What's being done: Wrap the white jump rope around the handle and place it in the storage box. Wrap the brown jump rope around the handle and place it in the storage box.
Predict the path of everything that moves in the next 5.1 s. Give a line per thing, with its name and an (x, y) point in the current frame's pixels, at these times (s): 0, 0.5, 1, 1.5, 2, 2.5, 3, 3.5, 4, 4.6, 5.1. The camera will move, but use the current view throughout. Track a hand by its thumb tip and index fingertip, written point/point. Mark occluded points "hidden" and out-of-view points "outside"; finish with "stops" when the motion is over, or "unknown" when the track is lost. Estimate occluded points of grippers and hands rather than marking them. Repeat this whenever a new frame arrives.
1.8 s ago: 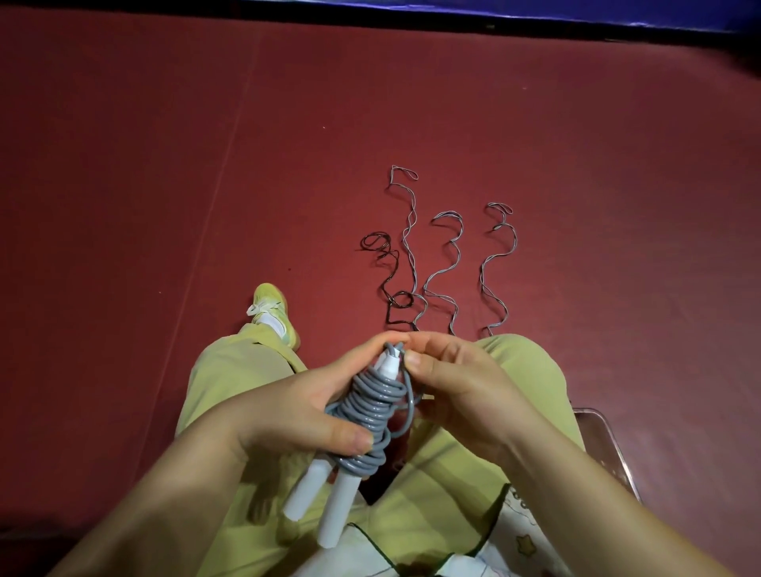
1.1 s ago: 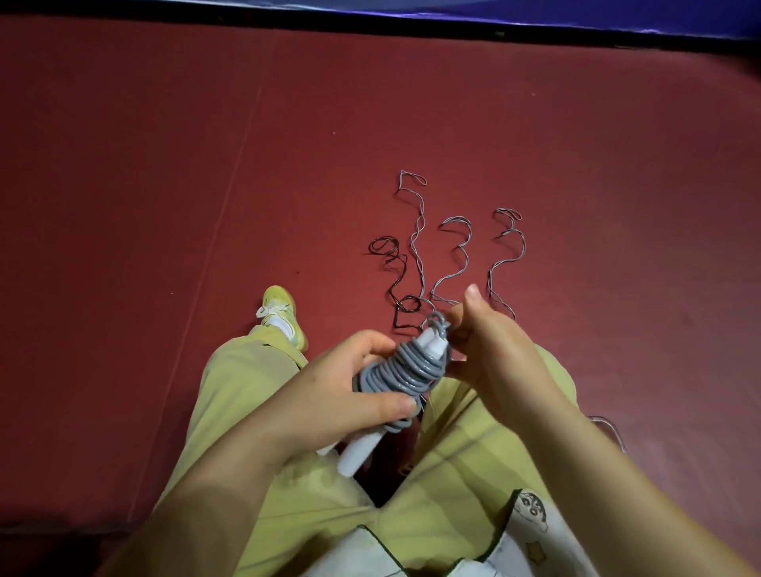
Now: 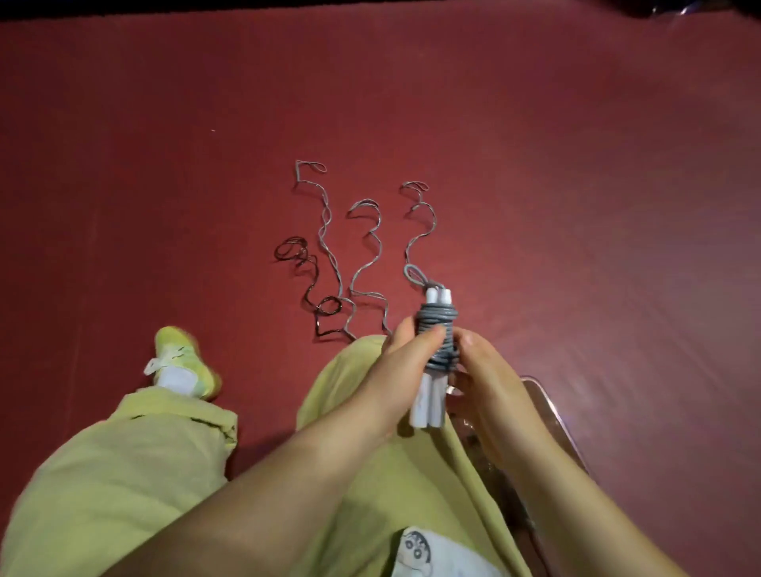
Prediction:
white-handled jump rope with gray cord: (435, 347) (511, 431) (526, 447) (520, 434) (520, 434) hidden hidden hidden hidden hidden hidden
brown jump rope with black handles: (312, 297) (312, 297) (312, 297) (312, 297) (312, 297) (315, 330) (341, 291) (284, 280) (232, 292) (184, 319) (116, 304)
left hand: (450, 322)/(450, 315) (526, 369)/(512, 367) (514, 366)/(500, 373) (443, 304)/(434, 296) (340, 333)/(335, 339) (331, 338)/(332, 346) (309, 272)/(317, 285) (254, 305)/(257, 285) (210, 279)/(216, 288) (158, 307)/(155, 304) (17, 270)/(57, 278)
right hand: (451, 334)/(429, 329) (523, 415)/(509, 424) (531, 433)/(533, 446) (455, 340)/(453, 334) (368, 344)/(365, 345) (349, 350)/(344, 354) (344, 253)/(334, 256) (328, 218)/(318, 224) (259, 208)/(264, 223) (135, 279)/(155, 290) (106, 249)/(140, 301)

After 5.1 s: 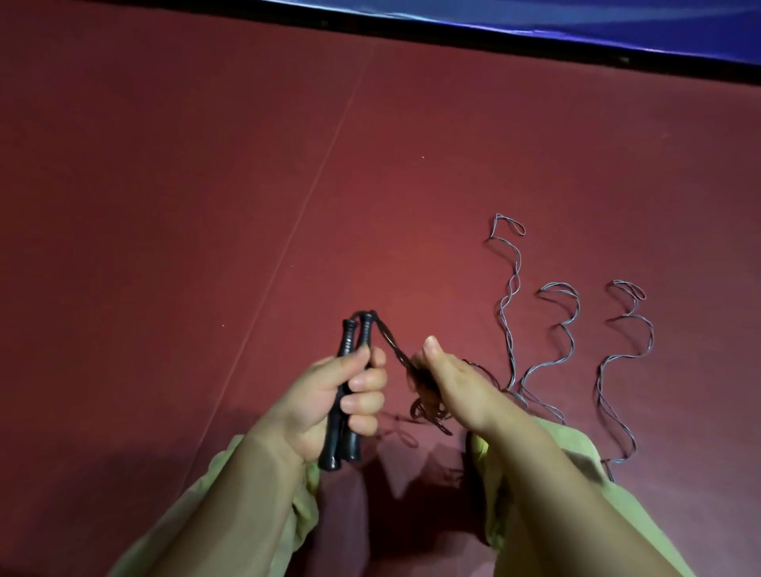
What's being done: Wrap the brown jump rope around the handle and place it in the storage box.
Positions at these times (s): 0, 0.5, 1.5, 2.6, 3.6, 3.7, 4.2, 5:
brown jump rope with black handles: (357, 351) (392, 355) (417, 364) (412, 353) (455, 379) (432, 359) (422, 353) (419, 352)
left hand: (375, 357)/(383, 360) (411, 378)/(419, 364) (439, 322)/(449, 346) (434, 350)/(434, 346) (485, 361)/(493, 374) (464, 334)/(463, 349) (444, 330)/(432, 324) (434, 355)/(411, 363)
right hand: (419, 328)/(413, 389) (437, 360)/(425, 357) (448, 340)/(473, 346) (464, 364)/(464, 357) (469, 327)/(487, 346) (479, 302)/(462, 338) (452, 323)/(459, 348) (439, 323)/(434, 368)

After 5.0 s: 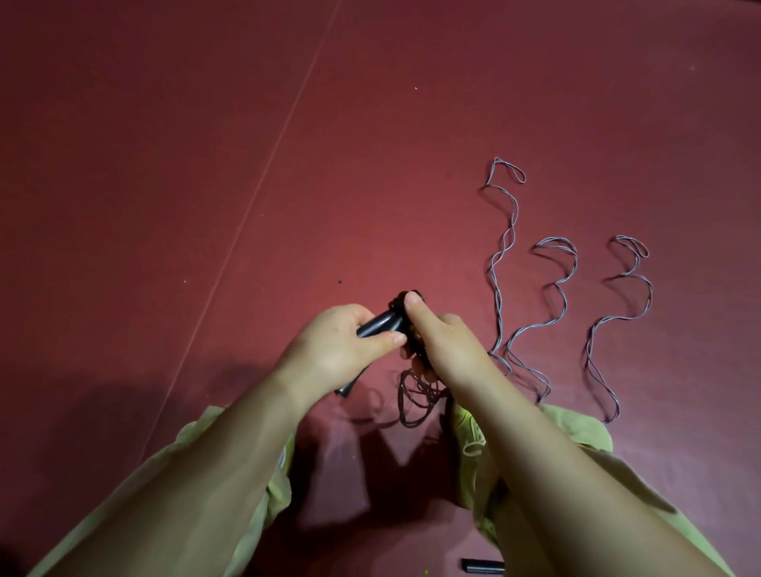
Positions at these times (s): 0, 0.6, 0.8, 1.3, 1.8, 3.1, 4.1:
brown jump rope with black handles: (390, 320) (410, 310) (406, 310) (403, 307) (403, 311) (391, 303) (404, 297)
left hand: (399, 331)/(373, 339) (384, 295)/(415, 361) (390, 300)/(401, 355) (385, 303)/(387, 353) (398, 324)/(385, 304) (376, 302)/(350, 328) (381, 289)/(390, 346)
right hand: (407, 292)/(399, 346) (428, 282)/(425, 321) (424, 281)/(410, 327) (411, 292)/(421, 341) (417, 283)/(405, 330) (417, 285)/(397, 346) (426, 278)/(418, 330)

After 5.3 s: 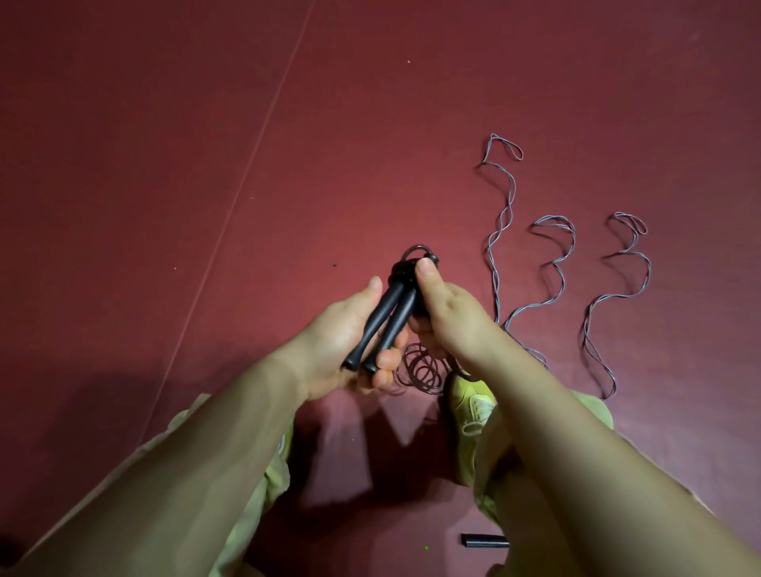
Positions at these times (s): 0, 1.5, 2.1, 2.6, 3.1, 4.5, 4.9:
brown jump rope with black handles: (401, 292) (405, 271) (383, 290) (410, 281) (393, 287) (403, 275) (392, 282)
left hand: (384, 274)/(406, 340) (383, 270)/(412, 322) (373, 298)/(349, 312) (359, 270)/(445, 362) (353, 265)/(387, 351) (351, 259)/(403, 347) (375, 277)/(378, 330)
right hand: (414, 255)/(420, 311) (419, 247)/(420, 299) (370, 256)/(375, 310) (398, 256)/(367, 296) (391, 264)/(394, 313) (404, 259)/(405, 293) (402, 261)/(401, 321)

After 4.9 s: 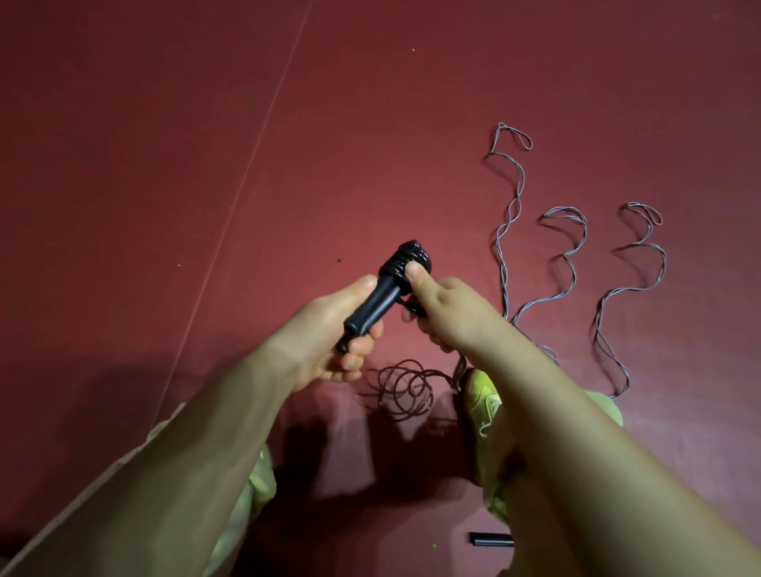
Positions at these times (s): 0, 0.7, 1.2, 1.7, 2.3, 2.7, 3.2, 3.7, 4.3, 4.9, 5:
left hand: (378, 274)/(382, 329) (379, 302)/(338, 314) (372, 269)/(401, 335) (374, 274)/(374, 323) (367, 274)/(406, 345) (368, 276)/(388, 344) (366, 272)/(366, 334) (383, 298)/(355, 327) (398, 284)/(417, 348) (380, 283)/(390, 345) (378, 282)/(386, 345)
right hand: (407, 257)/(406, 319) (383, 261)/(386, 320) (401, 257)/(403, 293) (399, 265)/(403, 323) (407, 271)/(394, 298) (400, 266)/(403, 329) (399, 266)/(400, 329) (393, 258)/(389, 324) (411, 255)/(402, 299) (404, 260)/(395, 327) (402, 260)/(397, 334)

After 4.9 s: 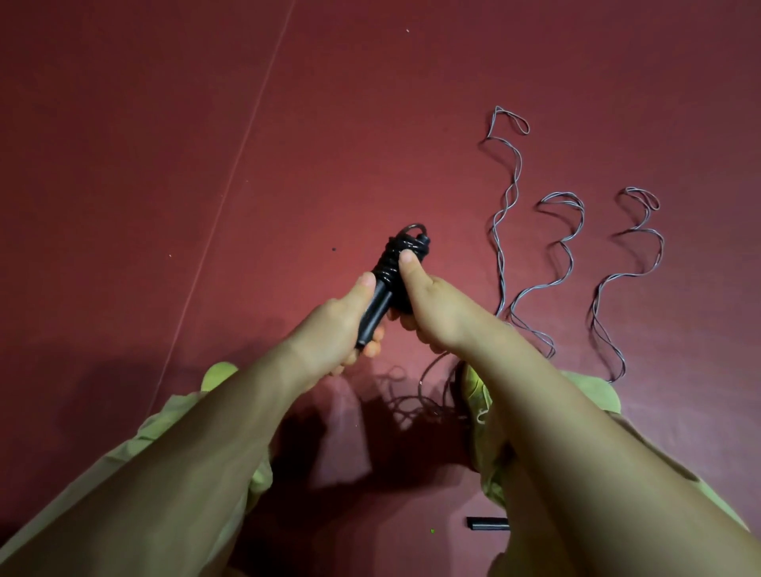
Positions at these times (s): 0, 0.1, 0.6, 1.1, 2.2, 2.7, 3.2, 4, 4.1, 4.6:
brown jump rope with black handles: (394, 267) (397, 274) (421, 254) (403, 266) (396, 271) (423, 251) (404, 253) (409, 274) (411, 273) (422, 255)
left hand: (375, 269)/(385, 332) (372, 267)/(381, 333) (395, 272)/(402, 340) (362, 249)/(387, 331) (362, 271)/(353, 305) (373, 247)/(430, 329) (362, 249)/(401, 309) (391, 277)/(377, 329) (398, 288)/(375, 327) (410, 265)/(450, 327)
right hand: (399, 244)/(390, 314) (396, 244)/(392, 321) (408, 246)/(413, 279) (395, 266)/(388, 299) (395, 247)/(377, 317) (423, 232)/(404, 272) (409, 227)/(401, 291) (397, 246)/(398, 320) (392, 246)/(401, 314) (424, 230)/(404, 295)

